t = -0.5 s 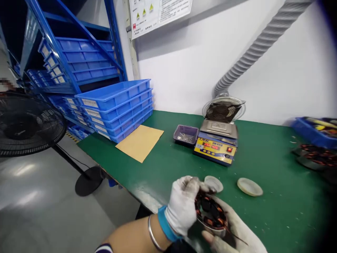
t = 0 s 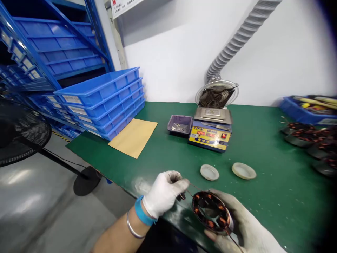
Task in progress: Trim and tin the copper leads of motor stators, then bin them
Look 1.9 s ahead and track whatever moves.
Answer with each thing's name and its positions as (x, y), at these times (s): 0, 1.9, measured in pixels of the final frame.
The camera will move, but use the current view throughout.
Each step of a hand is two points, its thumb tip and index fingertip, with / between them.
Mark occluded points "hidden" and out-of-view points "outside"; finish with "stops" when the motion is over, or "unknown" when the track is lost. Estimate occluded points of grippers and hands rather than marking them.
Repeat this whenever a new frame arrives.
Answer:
copper-wound motor stator: (212, 212) (242, 176)
left hand: (193, 179)/(181, 187) (184, 154)/(184, 156)
right hand: (208, 221)/(206, 196) (235, 180)/(238, 166)

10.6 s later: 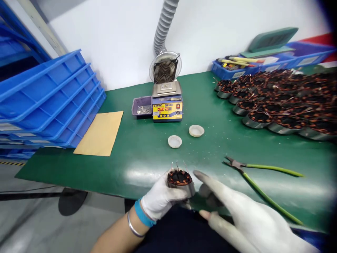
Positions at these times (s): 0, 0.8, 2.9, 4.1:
copper-wound motor stator: (180, 183) (191, 187) (176, 181) (171, 179)
green-handled cutting pliers: (253, 176) (253, 176) (220, 201) (238, 176)
left hand: (192, 196)/(187, 183) (207, 195)/(201, 191) (187, 187)/(175, 169) (183, 184)/(171, 172)
right hand: (207, 201)/(195, 174) (245, 194)/(242, 162) (232, 214)/(204, 190) (241, 184)/(236, 174)

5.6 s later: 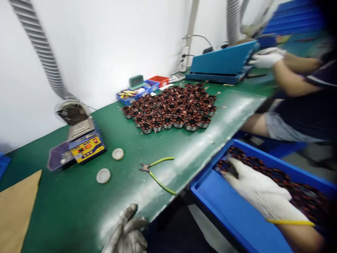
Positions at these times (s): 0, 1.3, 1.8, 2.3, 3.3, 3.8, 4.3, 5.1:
copper-wound motor stator: hidden (106, 231) (107, 231) (96, 240) (80, 250) outside outside outside
left hand: (124, 222)/(134, 208) (91, 227)/(108, 210) (89, 234)/(103, 214) (72, 235)/(97, 222) outside unknown

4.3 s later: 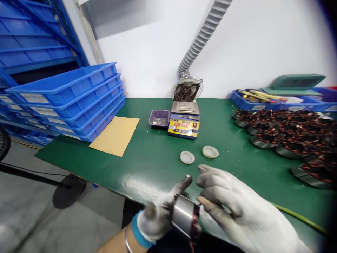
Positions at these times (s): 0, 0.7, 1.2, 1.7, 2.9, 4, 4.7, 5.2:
copper-wound motor stator: (186, 216) (178, 205) (165, 181) (183, 206) (173, 196) (191, 205) (180, 186) (178, 195)
left hand: (143, 187)/(187, 179) (164, 175)/(183, 197) unknown
right hand: (205, 196)/(202, 207) (248, 181)/(235, 189) (184, 200)/(181, 194) (199, 188)/(193, 190) (205, 193)/(199, 178) (209, 194)/(199, 202) (209, 201)/(197, 210) (219, 172)/(210, 174)

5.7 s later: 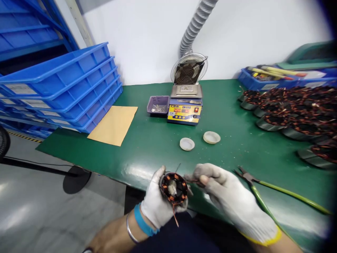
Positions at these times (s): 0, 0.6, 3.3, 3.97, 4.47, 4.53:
copper-wound motor stator: (174, 188) (174, 194) (169, 174) (179, 187) (183, 192) (181, 187)
left hand: (163, 165)/(177, 180) (166, 166)/(183, 178) (156, 158)/(171, 165) (166, 167)/(183, 172) (171, 169)/(190, 184) (168, 167)/(187, 178)
right hand: (202, 177)/(202, 181) (194, 182)/(190, 186) (192, 185)/(191, 180) (189, 164)/(180, 162) (197, 160)/(196, 163) (190, 169)/(188, 166)

